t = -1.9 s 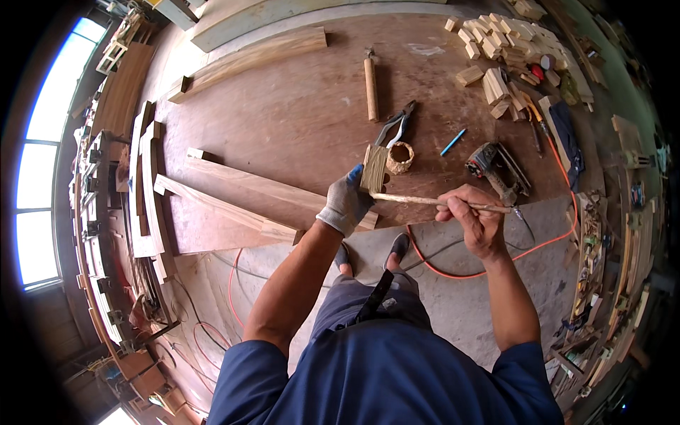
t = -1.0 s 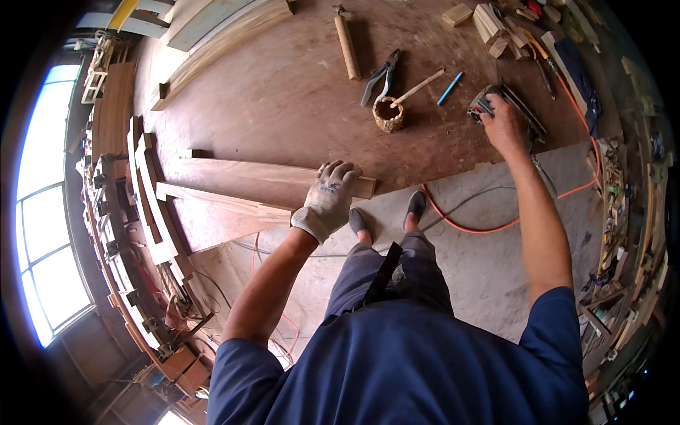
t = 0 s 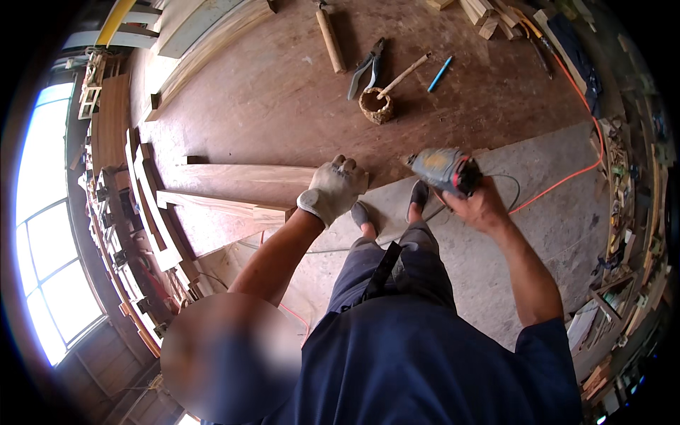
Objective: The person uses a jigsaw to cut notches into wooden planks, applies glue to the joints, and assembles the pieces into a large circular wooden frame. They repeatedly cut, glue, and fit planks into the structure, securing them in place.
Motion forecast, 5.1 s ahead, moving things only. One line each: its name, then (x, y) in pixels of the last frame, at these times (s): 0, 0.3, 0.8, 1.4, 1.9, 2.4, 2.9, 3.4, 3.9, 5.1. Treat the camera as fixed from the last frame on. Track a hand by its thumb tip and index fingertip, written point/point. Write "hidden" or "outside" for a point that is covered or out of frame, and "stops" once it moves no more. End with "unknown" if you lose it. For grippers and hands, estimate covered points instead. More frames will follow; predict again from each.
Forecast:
small wooden block: (359, 178) (359, 178) (359, 178) (359, 178) (359, 177) (359, 172) (359, 167) (371, 163) (370, 163) hidden
grey pneumatic nail gun: (448, 173) (422, 191) (414, 193) (411, 193) (420, 195) (375, 156) (291, 145) (273, 160) (268, 167) (319, 147)
left hand: (357, 185)/(359, 180) (355, 186)/(358, 179) (356, 187)/(359, 180) (357, 186)/(359, 180) (358, 186)/(360, 181) (373, 175)/(374, 165) (386, 178)/(385, 167) (394, 167)/(394, 155) (394, 166)/(396, 154) (368, 171)/(370, 165)
right hand: (446, 194)/(447, 180) (424, 211)/(424, 200) (414, 212)/(414, 201) (411, 210)/(411, 200) (421, 212)/(419, 200) (392, 167)/(394, 151) (326, 152)/(338, 138) (311, 154)/(331, 141) (311, 159)/(319, 145) (375, 163)/(386, 125)

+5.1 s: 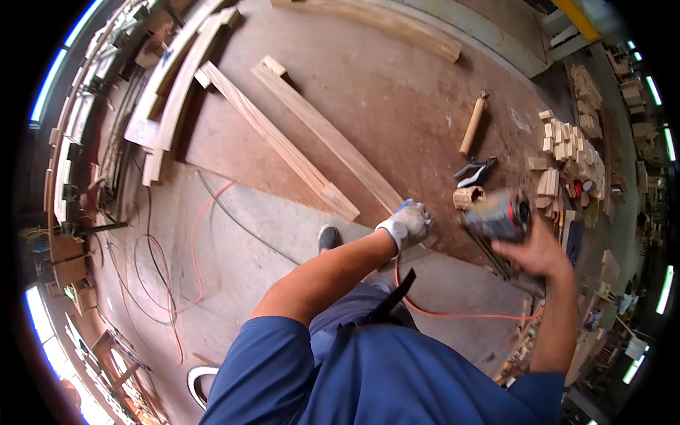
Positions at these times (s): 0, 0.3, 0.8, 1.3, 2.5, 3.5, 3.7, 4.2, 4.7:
grey pneumatic nail gun: (499, 225) (518, 249) (513, 245) stops
curved wooden plank with end blocks: (337, 142) (337, 142) (337, 142) (324, 128) (318, 93) (309, 111) (324, 112) (313, 102) (312, 99)
curved wooden plank with end blocks: (276, 140) (276, 140) (276, 140) (276, 140) (282, 132) (291, 120) (305, 117) (299, 110) (302, 111)
curved wooden plank with end blocks: (182, 90) (182, 90) (182, 90) (182, 90) (182, 90) (182, 90) (182, 90) (182, 90) (188, 73)
curved wooden plank with end blocks: (173, 87) (173, 87) (173, 87) (173, 87) (173, 87) (173, 87) (173, 87) (173, 87) (177, 72)
left hand: (422, 230)/(423, 226) (417, 218)/(415, 215) (406, 221)/(416, 209) (288, 149)/(263, 144) (312, 143)/(272, 141) (314, 127)/(304, 132) (311, 120)/(314, 126) (245, 177)/(247, 178) (201, 93)/(175, 91)
right hand: (494, 250)/(502, 232) (512, 262)/(523, 247) (472, 243)/(476, 238) (380, 196)/(393, 182) (368, 155)/(380, 140) (356, 144)/(364, 149) (362, 138)/(366, 140) (333, 159)/(348, 114) (350, 173)/(371, 137)

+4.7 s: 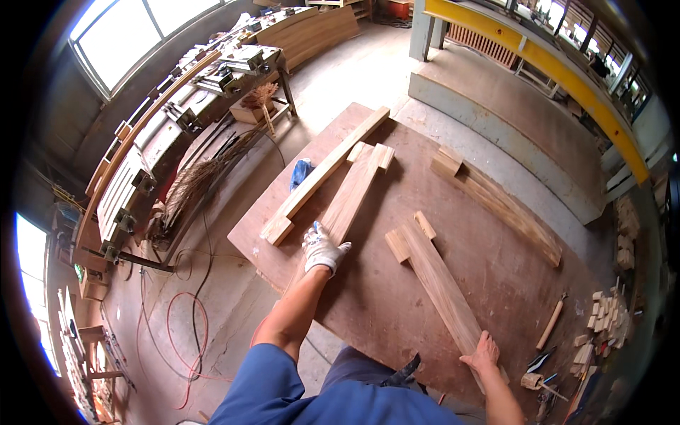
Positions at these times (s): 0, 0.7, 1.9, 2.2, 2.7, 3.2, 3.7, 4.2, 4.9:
curved wooden plank with end blocks: (454, 294) (446, 278) (224, 384) (186, 374) (150, 368) (129, 368) (114, 386) (110, 402) hidden
curved wooden plank with end blocks: (441, 301) (435, 285) (226, 393) (190, 382) (153, 376) (131, 374) (115, 390) (111, 406) hidden
curved wooden plank with end blocks: (342, 220) (314, 379) outside outside outside outside outside outside outside
curved wooden plank with end blocks: (331, 214) (302, 377) outside outside outside outside outside outside outside
left hand: (348, 245)/(314, 223) (328, 396)/(291, 386) outside outside outside outside outside outside outside
right hand: (462, 359)/(484, 333) (446, 307)/(470, 282) (246, 407)/(244, 392) (201, 387)/(199, 374) (156, 378)/(153, 368) (131, 377)/(132, 371) (114, 392)/(114, 385) (110, 407)/(107, 400) unknown

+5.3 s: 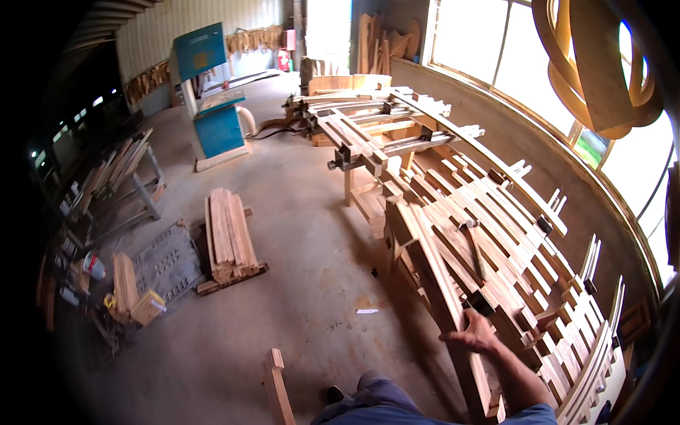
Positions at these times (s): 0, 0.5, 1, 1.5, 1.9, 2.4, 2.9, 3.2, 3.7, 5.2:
curved wooden plank with end blocks: (455, 308) (433, 199) (397, 153) (380, 144) (380, 140) (361, 144) (361, 148) (364, 149) (375, 149) (367, 142)
curved wooden plank with end blocks: (441, 312) (425, 201) (390, 157) (375, 145) (377, 140) (359, 144) (360, 149) (363, 149) (373, 151) (366, 143)
curved wooden plank with end blocks: (283, 395) (263, 276) (279, 177) (315, 124) (340, 113) (375, 127) (386, 133) (384, 134) (375, 135) (361, 137)
curved wooden plank with end blocks: (274, 397) (252, 275) (272, 175) (315, 121) (343, 113) (381, 129) (392, 135) stops
left hand: (293, 417)/(276, 415) (265, 301)/(249, 296) (269, 191)/(258, 181) (295, 131)/(297, 114) (331, 114)/(341, 102) (367, 125)/(381, 120) (376, 130)/(391, 127) (379, 133)/(391, 127) (379, 136)/(386, 134) (370, 141)/(369, 145)
right hand: (443, 337)/(459, 323) (422, 206)/(437, 212) (384, 157)/(400, 161) (363, 146)/(380, 155) (360, 139)/(376, 149) (339, 138)/(352, 149) (335, 140)/(347, 150) (337, 140)/(350, 152) (338, 147)/(352, 156) (336, 137)/(350, 148)

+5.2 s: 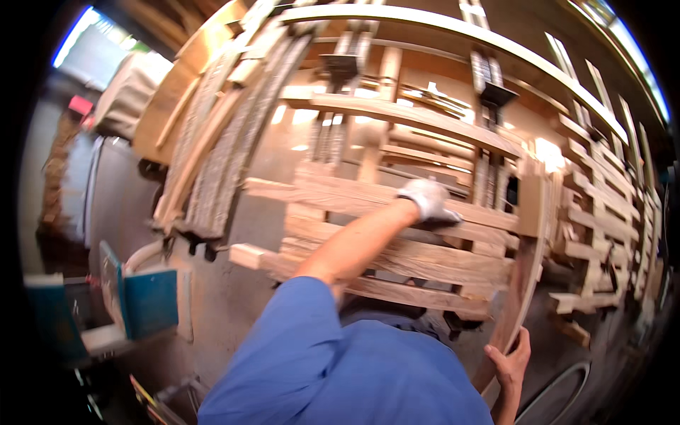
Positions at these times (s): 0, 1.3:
curved wooden plank with end blocks: (525, 289) (534, 278)
curved wooden plank with end blocks: (515, 286) (526, 274)
left hand: (458, 219)/(435, 204) (455, 205)/(439, 182)

